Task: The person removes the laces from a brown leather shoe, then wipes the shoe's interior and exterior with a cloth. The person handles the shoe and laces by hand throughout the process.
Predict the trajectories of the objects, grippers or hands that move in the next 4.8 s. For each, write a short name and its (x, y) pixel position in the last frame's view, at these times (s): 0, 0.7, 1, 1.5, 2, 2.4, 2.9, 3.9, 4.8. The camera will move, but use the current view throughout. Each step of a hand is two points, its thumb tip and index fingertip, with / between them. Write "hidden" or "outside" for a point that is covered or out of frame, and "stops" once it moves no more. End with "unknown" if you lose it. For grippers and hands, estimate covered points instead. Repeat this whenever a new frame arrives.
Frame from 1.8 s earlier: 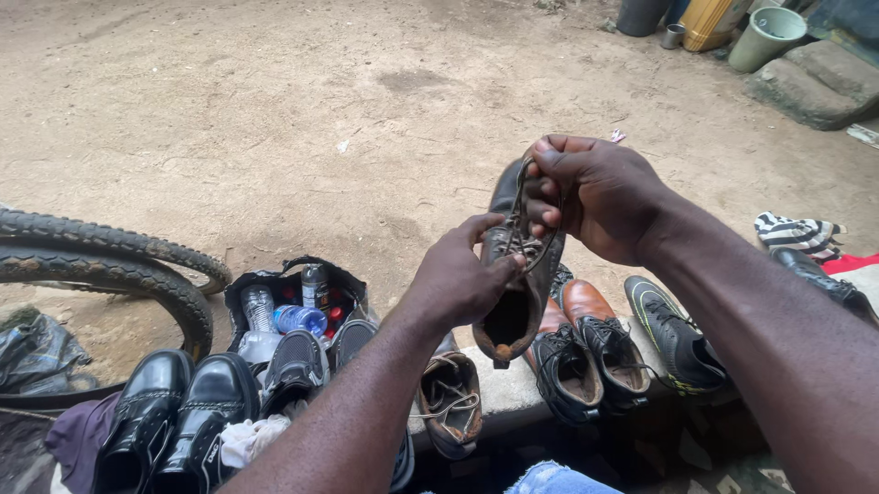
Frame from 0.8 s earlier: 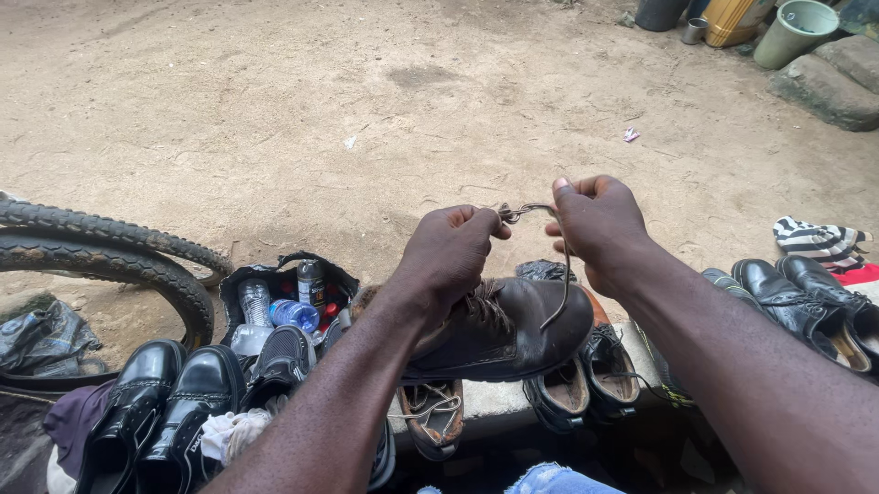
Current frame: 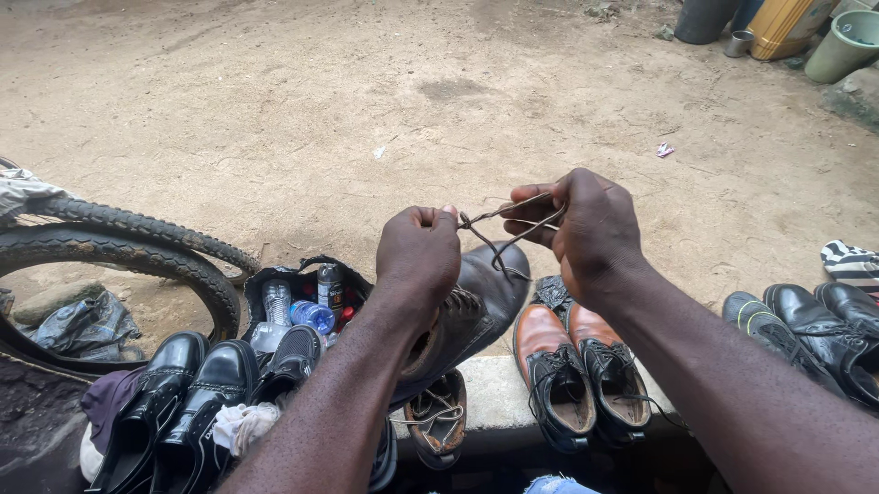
dark brown leather shoe: (460, 313) (454, 320) (445, 337) (424, 345) (454, 342) (470, 288) (480, 309) (440, 239) (447, 233)
brown shoelace: (494, 226) (475, 244) (467, 234) (468, 252) (467, 247) (451, 259) (462, 267) (464, 230) (449, 249)
left hand: (456, 210)/(460, 232) (469, 254)/(483, 242) (442, 255)/(441, 234) (442, 252)/(447, 238) (473, 242)/(457, 235) (445, 295)/(429, 299) (457, 296)/(443, 308) (393, 267)/(397, 269) (406, 214)/(424, 222)
right hand: (555, 186)/(539, 190) (473, 250)/(483, 237) (492, 236)/(494, 233) (552, 207)/(553, 193) (468, 236)/(480, 256) (454, 209)/(451, 232) (451, 211)/(449, 227) (490, 177)/(519, 195) (450, 205)/(453, 200)

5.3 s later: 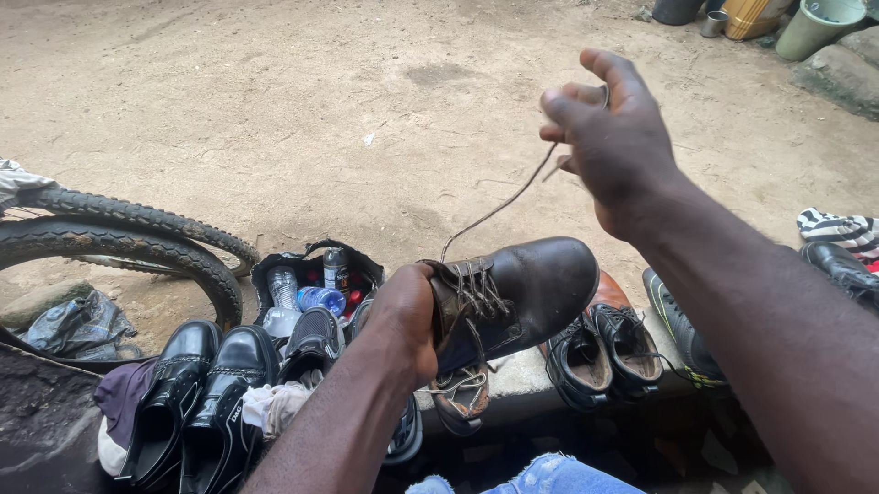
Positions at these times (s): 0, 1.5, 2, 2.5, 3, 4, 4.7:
dark brown leather shoe: (497, 299) (559, 270) (552, 260) (545, 260) (535, 216) (534, 240) (520, 238)
brown shoelace: (481, 240) (580, 254) (565, 236) (561, 246) (548, 186) (530, 200) (516, 200)
left hand: (432, 276)/(472, 282) (569, 265)/(548, 259) (567, 261)/(541, 258) (553, 260)/(532, 254) (535, 219)/(527, 218) (530, 202)/(518, 218) (499, 194)/(505, 216)
right hand: (547, 99)/(584, 55) (564, 241)/(565, 241) (575, 186)/(585, 193) (557, 236)/(559, 229) (552, 188)/(558, 193) (542, 207)/(541, 200) (521, 197)/(524, 192)

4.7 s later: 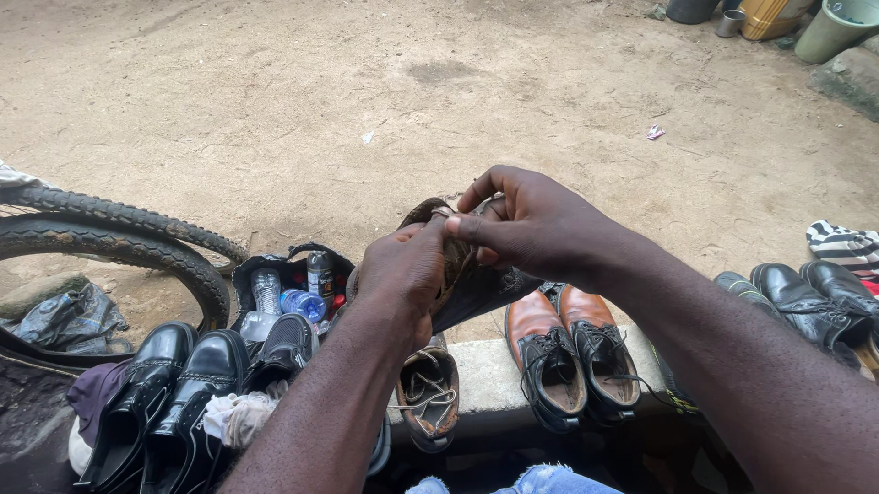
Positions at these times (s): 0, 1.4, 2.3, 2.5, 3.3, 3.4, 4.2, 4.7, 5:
dark brown leather shoe: (464, 263) (450, 265) (444, 254) (443, 256) (447, 251) (447, 263) (450, 265) (450, 263) (440, 268)
brown shoelace: (453, 226) (462, 243) (464, 231) (457, 237) (453, 244) (453, 241) (476, 230) (483, 231) (464, 258)
left hand: (441, 218)/(452, 239) (417, 228)/(430, 249) (398, 218)/(411, 237) (414, 227)/(418, 238) (412, 212)/(427, 240) (422, 213)/(435, 235) (456, 222)/(458, 237) (475, 253)/(465, 248) (468, 260)/(449, 253)
right hand: (455, 225)/(465, 217) (468, 174)/(489, 191) (498, 176)/(506, 161) (486, 217)/(472, 208) (482, 205)/(501, 207) (454, 223)/(470, 218) (471, 189)/(479, 212) (476, 175)/(480, 185) (460, 270)/(480, 262)

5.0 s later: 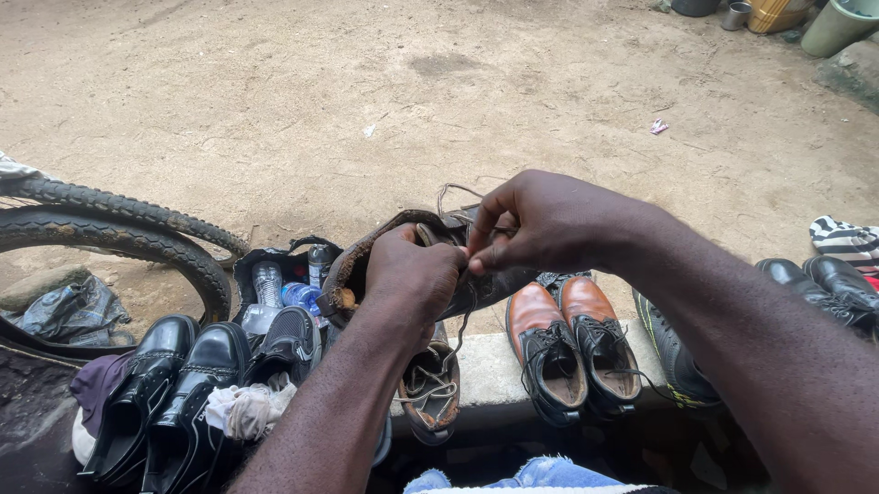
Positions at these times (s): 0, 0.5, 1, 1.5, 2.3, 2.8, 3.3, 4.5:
dark brown leather shoe: (442, 263) (446, 261) (440, 264) (449, 260) (437, 265) (466, 267) (463, 265) (447, 243)
brown shoelace: (467, 254) (478, 220) (466, 256) (483, 215) (469, 238) (497, 198) (478, 228) (461, 229)
left hand: (471, 255)/(452, 249) (456, 263)/(449, 251) (456, 266)/(441, 250) (460, 263)/(446, 250) (474, 257)/(451, 250) (500, 275)/(474, 255) (466, 227)/(462, 238) (415, 212)/(418, 221)
right hand: (463, 266)/(483, 257) (508, 127)/(504, 143) (468, 266)/(483, 256) (523, 130)/(519, 146) (484, 250)/(489, 246) (521, 141)/(508, 144) (475, 236)/(490, 231) (462, 229)/(483, 247)

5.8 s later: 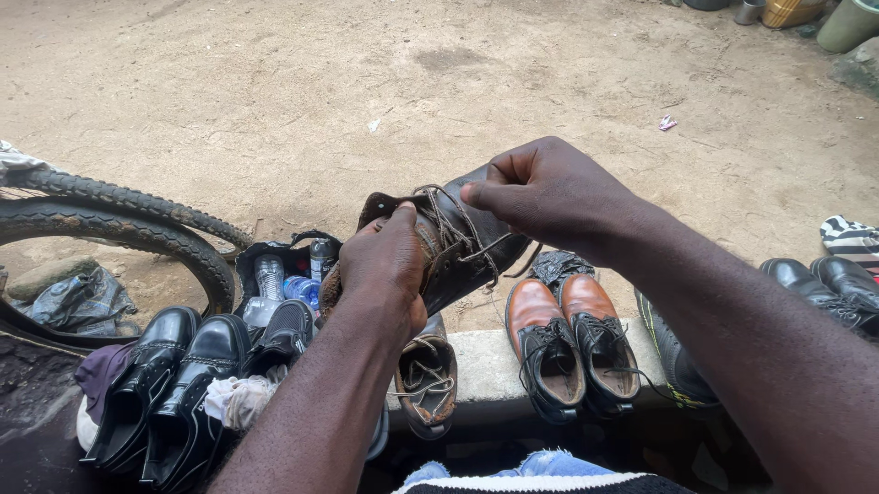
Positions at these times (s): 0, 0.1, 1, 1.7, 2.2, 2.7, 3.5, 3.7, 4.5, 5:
dark brown leather shoe: (442, 244) (442, 244) (448, 239) (455, 239) (448, 236) (439, 230) (437, 228) (437, 227) (446, 242) (436, 248)
brown shoelace: (461, 233) (462, 233) (463, 236) (460, 239) (462, 234) (469, 217) (468, 222) (466, 223) (461, 224) (458, 228)
left hand: (401, 211)/(403, 223) (401, 209)/(407, 223) (443, 214)/(437, 221) (445, 228)/(423, 225) (457, 237)/(432, 223) (446, 223)/(427, 207) (443, 218)/(423, 206) (439, 217)/(422, 203) (429, 211)/(429, 211) (443, 214)/(439, 216)
right hand: (464, 195)/(489, 220) (473, 210)/(498, 223) (459, 250)/(484, 245) (467, 268)/(476, 267) (459, 225)/(466, 241) (470, 177)/(475, 199) (514, 144)/(500, 153) (479, 162)/(480, 180) (485, 130)/(461, 115) (447, 232)/(460, 231)

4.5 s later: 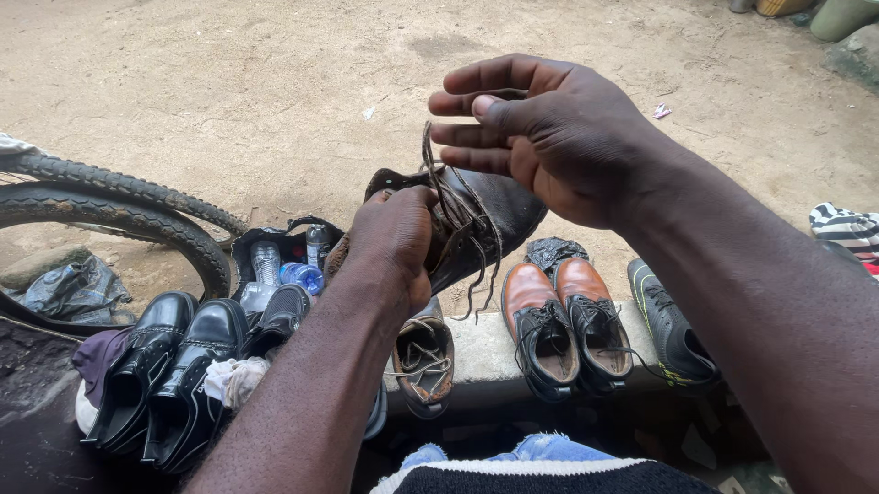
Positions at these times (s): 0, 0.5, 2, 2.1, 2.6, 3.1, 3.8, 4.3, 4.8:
dark brown leather shoe: (446, 226) (436, 232) (450, 228) (447, 232) (468, 254) (488, 263) (447, 248) (428, 252) (427, 255)
brown shoelace: (461, 206) (459, 211) (475, 206) (470, 207) (484, 205) (494, 208) (456, 225) (451, 218) (443, 232)
left hand: (430, 195)/(429, 195) (443, 197)/(439, 200) (438, 203)/(440, 196) (438, 205)/(435, 200) (450, 209)/(443, 212) (458, 216)/(460, 230) (411, 198)/(415, 213) (383, 197)/(393, 218) (394, 199)/(401, 215)
right hand: (487, 109)/(462, 94) (447, 215)/(461, 215) (457, 156)/(466, 174) (457, 202)/(459, 202) (490, 169)/(489, 173) (530, 164)/(529, 98) (461, 214)/(482, 218) (478, 206)/(452, 204) (435, 221)/(443, 225)

